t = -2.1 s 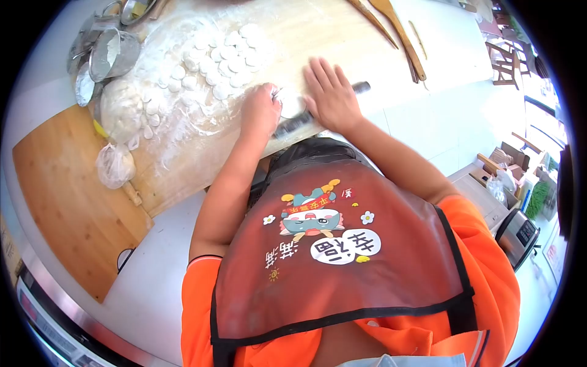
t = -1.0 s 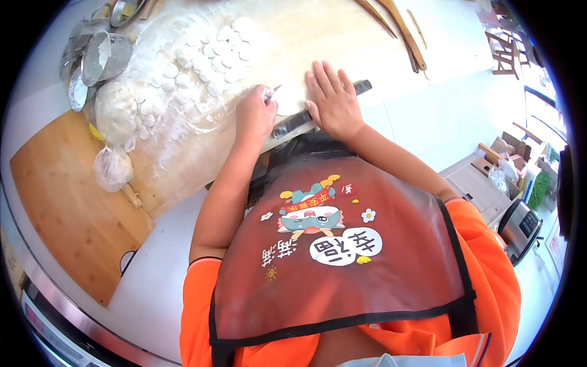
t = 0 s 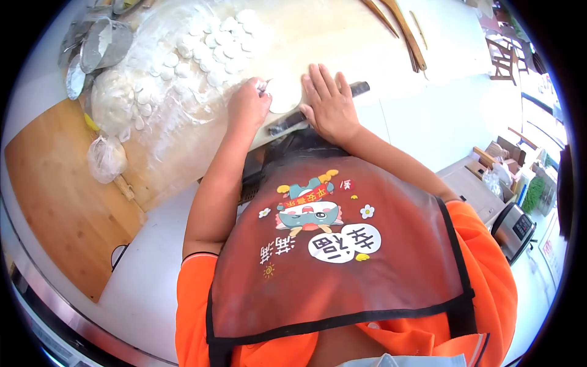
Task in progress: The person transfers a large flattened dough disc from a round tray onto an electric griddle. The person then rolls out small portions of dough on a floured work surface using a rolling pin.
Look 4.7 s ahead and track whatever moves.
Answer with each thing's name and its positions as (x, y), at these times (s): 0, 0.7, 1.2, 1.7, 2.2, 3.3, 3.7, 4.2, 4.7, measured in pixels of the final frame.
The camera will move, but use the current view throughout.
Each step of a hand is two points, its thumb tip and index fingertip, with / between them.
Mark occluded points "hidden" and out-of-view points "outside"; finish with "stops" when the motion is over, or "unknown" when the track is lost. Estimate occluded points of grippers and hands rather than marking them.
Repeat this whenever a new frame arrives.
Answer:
dark rolling pin: (318, 108) (305, 90) (314, 104) (335, 102) (270, 117) (298, 80) (347, 80) (354, 99) (320, 85)
round dough wrapper: (283, 95) (263, 98) (270, 97) (249, 97) (232, 124) (167, 142) stops
round dough wrapper: hidden hidden hidden hidden hidden (273, 85) (286, 86) stops
left hand: (269, 93)/(262, 86) (252, 105)/(245, 101) (270, 112)/(264, 98) (234, 117)/(234, 101) (220, 133)/(217, 120) (204, 101)/(202, 94) (280, 82)/(279, 77) (277, 75)/(272, 64) (280, 91)/(278, 77)
right hand: (302, 100)/(306, 72) (274, 82)/(281, 49) (282, 90)/(288, 101) (307, 103)/(304, 91) (243, 125)/(243, 117) (271, 82)/(282, 77) (321, 72)/(335, 71) (344, 107)/(328, 96) (293, 74)/(299, 46)

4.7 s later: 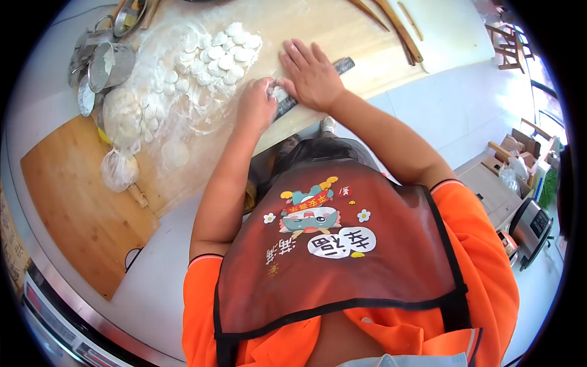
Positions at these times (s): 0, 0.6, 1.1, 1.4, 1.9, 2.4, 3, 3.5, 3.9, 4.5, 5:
dark rolling pin: (310, 89) (299, 81) (299, 77) (305, 93) (303, 90) (301, 86) (297, 78) (297, 79) (299, 82) (297, 84) (295, 82)
round dough wrapper: (280, 94) (275, 96) (276, 98) (276, 99) (273, 98) (273, 97) (273, 98) (274, 99) (273, 99) (270, 100) (268, 98)
left hand: (273, 99)/(271, 85) (272, 90)/(267, 85) (265, 92)/(259, 84) (267, 103)/(262, 96) (263, 104)/(259, 97) (260, 102)/(259, 94) (259, 98)/(254, 88) (261, 97)/(256, 92) (261, 103)/(256, 96) (258, 97)/(253, 90) (253, 97)/(250, 92)
right hand: (283, 82)/(286, 53) (271, 59)/(273, 35) (263, 56)/(267, 31) (281, 80)/(284, 52) (274, 72)/(275, 47) (269, 70)/(271, 43) (262, 59)/(262, 35) (261, 58)/(261, 34) (266, 65)/(267, 40) (262, 64)/(264, 41) (256, 62)/(261, 36)

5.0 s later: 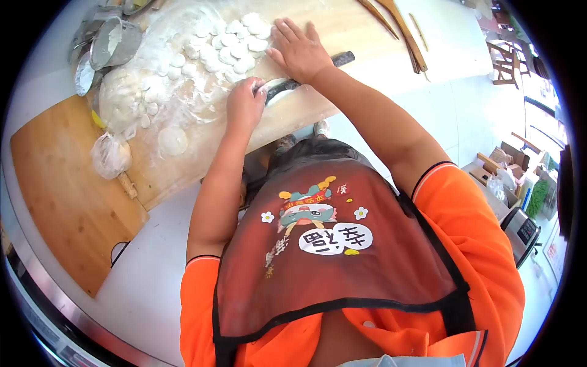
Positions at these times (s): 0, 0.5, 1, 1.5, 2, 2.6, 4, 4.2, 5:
dark rolling pin: (306, 77) (303, 87) (276, 101) (287, 86) (253, 102) (286, 82) (290, 44) (310, 50) (350, 81)
round dough wrapper: (278, 91) (269, 99) (258, 106) (234, 94) (219, 112) (176, 136) (171, 141) stops
left hand: (263, 88)/(260, 83) (256, 104)/(250, 101) (242, 93)/(249, 90) (211, 111)/(219, 96) (194, 120)/(208, 101) (161, 144)/(164, 134) (227, 77)/(225, 65) (223, 84)/(223, 73) (258, 63)/(227, 48)
right hand: (271, 53)/(277, 29) (270, 74)/(278, 49) (265, 115)/(273, 94) (260, 88)/(262, 78) (225, 101)/(225, 97) (260, 84)/(268, 81) (269, 46)/(276, 33) (290, 52)/(296, 40) (340, 85)/(335, 70)

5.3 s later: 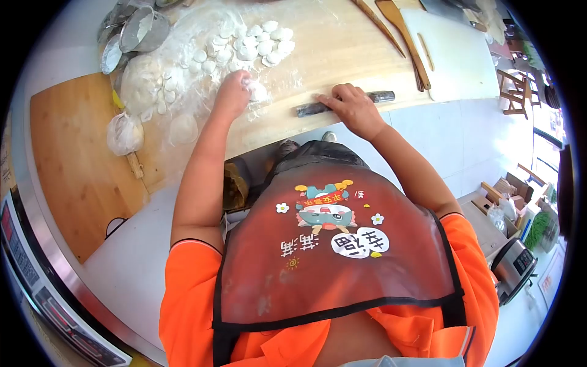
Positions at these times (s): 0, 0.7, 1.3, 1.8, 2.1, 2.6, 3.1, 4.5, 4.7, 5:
dark rolling pin: (345, 103) (327, 83) (319, 83) (317, 84) (317, 85) (317, 87) (317, 88) (320, 99) (314, 81) (316, 103)
round dough wrapper: (257, 92) (298, 89) (295, 90) (289, 90) (287, 92) (286, 95) (287, 98) (291, 98) (285, 96) (286, 100)
left hand: (252, 87)/(246, 75) (292, 91)/(293, 82) (292, 87)/(291, 79) (282, 88)/(281, 79) (278, 97)/(275, 90) (276, 97)/(273, 90) (277, 102)/(273, 94) (279, 100)/(275, 92) (277, 95)/(273, 86) (276, 101)/(271, 94)
right hand: (339, 107)/(320, 98) (305, 63)/(311, 42) (300, 56)/(301, 37) (293, 55)/(298, 35) (294, 58)/(300, 36) (294, 62)/(300, 41) (294, 59)/(298, 38) (305, 84)/(311, 60) (290, 59)/(296, 37) (302, 90)/(308, 65)

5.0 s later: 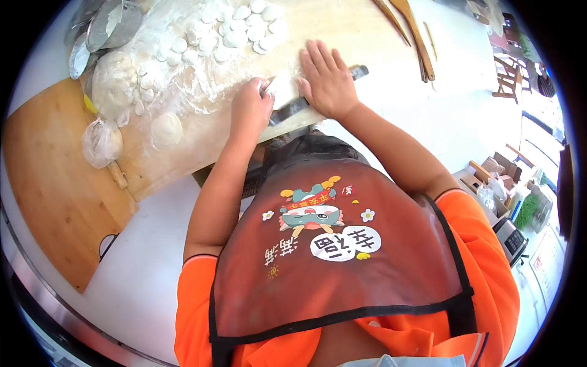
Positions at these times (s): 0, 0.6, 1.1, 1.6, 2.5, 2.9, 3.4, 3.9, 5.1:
dark rolling pin: (318, 95) (309, 84) (307, 85) (303, 101) (296, 98) (307, 94) (330, 71) (238, 109) (280, 80)
round dough wrapper: (283, 93) (274, 91) (272, 92) (266, 101) (260, 102) (277, 97) (232, 102) (193, 123) (167, 130)
left hand: (271, 93)/(266, 85) (263, 92)/(258, 85) (256, 92)/(252, 85) (249, 111)/(246, 109) (249, 100)/(253, 97) (268, 101)/(267, 91) (186, 116)/(210, 92) (185, 131)/(176, 115) (230, 109)/(226, 96)
right hand: (302, 81)/(308, 52) (280, 58)/(291, 33) (278, 60)/(285, 33) (278, 78)/(288, 51) (286, 115)/(289, 94) (282, 100)/(286, 92) (305, 63)/(303, 56) (212, 114)/(216, 111) (254, 81)/(260, 75)

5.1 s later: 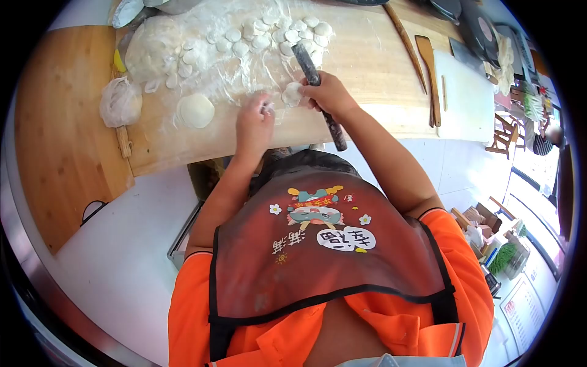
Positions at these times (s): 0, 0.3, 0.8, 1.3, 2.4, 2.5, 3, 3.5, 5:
dark rolling pin: (320, 96) (314, 104) (380, 98) (351, 128) (342, 113) (340, 103) stops
round dough wrapper: (293, 94) (290, 97) (290, 99) (289, 101) (311, 106) (308, 103) (310, 102) stops
left hand: (268, 108)/(268, 95) (262, 85)/(258, 73) (312, 74)/(292, 48) (285, 104)/(279, 92) (302, 104)/(300, 96) (299, 102)/(297, 94) (301, 104)/(296, 97) (297, 103)/(293, 95) (301, 105)/(295, 99)
right hand: (298, 89)/(303, 87) (295, 95)/(305, 96) (372, 98)/(377, 84) (343, 135)/(335, 120) (331, 97)/(339, 73) (322, 75)/(332, 52) (320, 73)/(330, 50) (322, 75)/(332, 52) (322, 67)/(330, 46)

